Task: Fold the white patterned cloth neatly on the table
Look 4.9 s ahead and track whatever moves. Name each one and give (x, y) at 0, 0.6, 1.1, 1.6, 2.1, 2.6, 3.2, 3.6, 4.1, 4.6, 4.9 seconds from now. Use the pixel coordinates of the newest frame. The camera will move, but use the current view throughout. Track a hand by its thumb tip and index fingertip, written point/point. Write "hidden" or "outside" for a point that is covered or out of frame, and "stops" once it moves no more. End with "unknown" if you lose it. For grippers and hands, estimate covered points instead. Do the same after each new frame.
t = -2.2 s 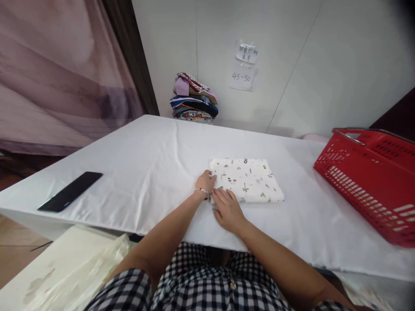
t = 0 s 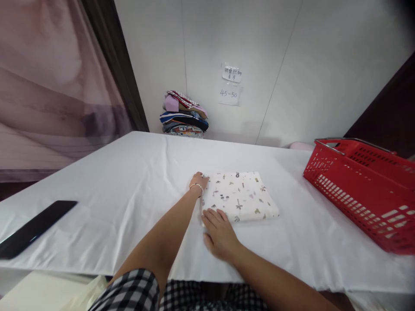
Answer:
white patterned cloth: (239, 195) (236, 195) (236, 195) (237, 195) (232, 196) (226, 200) (227, 199) (227, 200) (227, 201) (228, 203) (229, 205)
left hand: (208, 178)/(204, 175) (207, 178)/(202, 177) (217, 185)/(217, 176) (211, 181)/(206, 173) (210, 201)/(200, 193) (197, 203)/(193, 195) (203, 178)/(196, 180) (202, 179)/(196, 178) (201, 179)/(194, 174) (205, 179)/(208, 176) (205, 179)/(207, 176)
right hand: (205, 236)/(200, 217) (205, 237)/(199, 220) (205, 236)/(198, 221) (208, 237)/(197, 222) (250, 202)/(249, 193) (257, 212)/(255, 201) (250, 191)/(251, 182) (249, 179)/(250, 180) stops

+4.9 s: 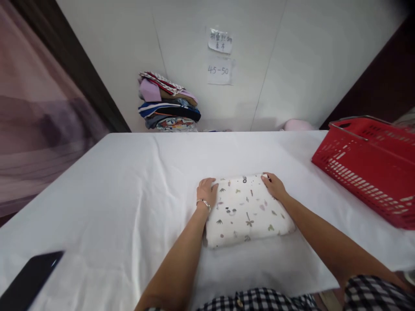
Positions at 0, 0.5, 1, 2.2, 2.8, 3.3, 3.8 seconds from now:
left hand: (216, 185)/(216, 180) (216, 185)/(217, 180) (216, 184)/(218, 177) (213, 181)/(215, 180) (230, 188)/(229, 178) (232, 190)/(229, 179) (230, 188)/(226, 176)
right hand: (263, 177)/(262, 174) (253, 180)/(247, 173) (244, 182)/(241, 180) (236, 184)/(233, 175) (227, 195)/(224, 180) (255, 185)/(256, 174) (278, 216)/(274, 201)

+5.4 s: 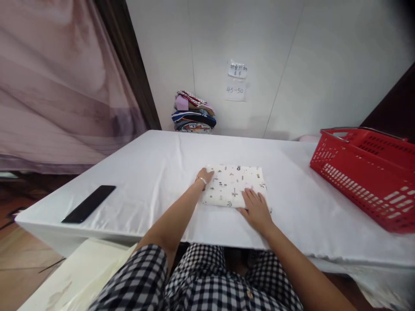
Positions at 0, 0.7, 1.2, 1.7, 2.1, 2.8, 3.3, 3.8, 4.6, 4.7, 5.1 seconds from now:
right hand: (240, 208)/(242, 192) (240, 208)/(242, 193) (240, 208)/(241, 193) (240, 208)/(241, 192) (240, 208)/(241, 192) (239, 207)/(241, 192) (239, 207)/(241, 192) (238, 178)/(242, 168) (257, 170)/(257, 172) stops

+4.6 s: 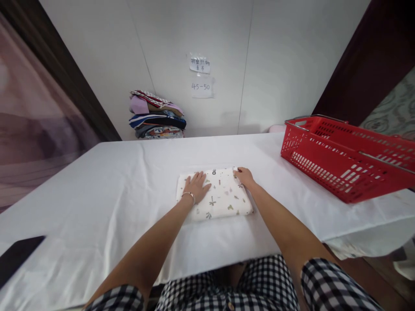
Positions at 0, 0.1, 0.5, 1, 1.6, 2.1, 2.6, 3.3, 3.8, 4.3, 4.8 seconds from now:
right hand: (235, 171)/(235, 173) (235, 170)/(235, 172) (234, 168)/(234, 170) (220, 180)/(221, 170) unknown

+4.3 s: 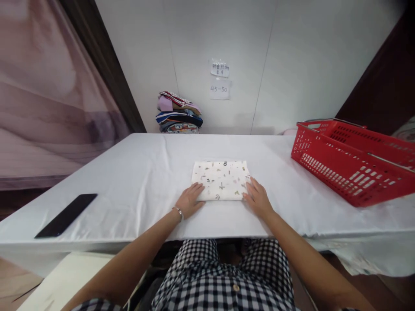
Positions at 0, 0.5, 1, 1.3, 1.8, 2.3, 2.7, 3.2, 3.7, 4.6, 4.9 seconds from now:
white patterned cloth: (221, 180) (222, 179) (229, 183) (230, 183) (230, 183) (227, 186) (226, 187) (227, 187) (228, 187) (227, 180) (228, 181)
left hand: (202, 201)/(204, 187) (203, 200)/(211, 188) (215, 184)/(213, 175) (213, 179)/(210, 171) (213, 174)/(208, 168) (212, 177)/(207, 169) (213, 178)/(209, 170) (213, 178)/(209, 171) (209, 177)/(207, 172) (208, 175)/(208, 172) (217, 172)/(217, 166)
right hand: (245, 195)/(244, 184) (256, 191)/(246, 182) (233, 205)/(225, 194) (225, 218)/(218, 202) (224, 214)/(219, 201) (244, 180)/(241, 181) (236, 175)/(237, 171) (241, 172)/(241, 167) (255, 174)/(256, 173) (215, 210)/(214, 195) (215, 212)/(213, 197)

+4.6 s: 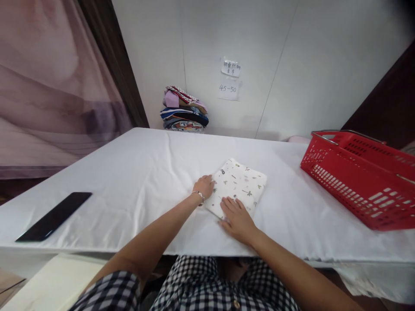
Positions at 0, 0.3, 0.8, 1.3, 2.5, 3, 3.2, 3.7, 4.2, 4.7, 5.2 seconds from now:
left hand: (214, 181)/(213, 177) (224, 178)/(224, 171) (219, 172)/(218, 173) (213, 179)/(210, 182) (220, 200)/(222, 191) (218, 203)/(221, 194) (216, 205)/(220, 196) (220, 196)/(222, 192) (216, 201)/(219, 192) stops
right hand: (221, 222)/(219, 204) (220, 224)/(218, 206) (223, 226)/(217, 211) (242, 215)/(230, 208) (241, 207)/(239, 196) (243, 214)/(240, 200) (244, 203)/(241, 194) (241, 207)/(238, 196) (243, 212)/(240, 200) (251, 202)/(248, 195) (251, 200)/(247, 194)

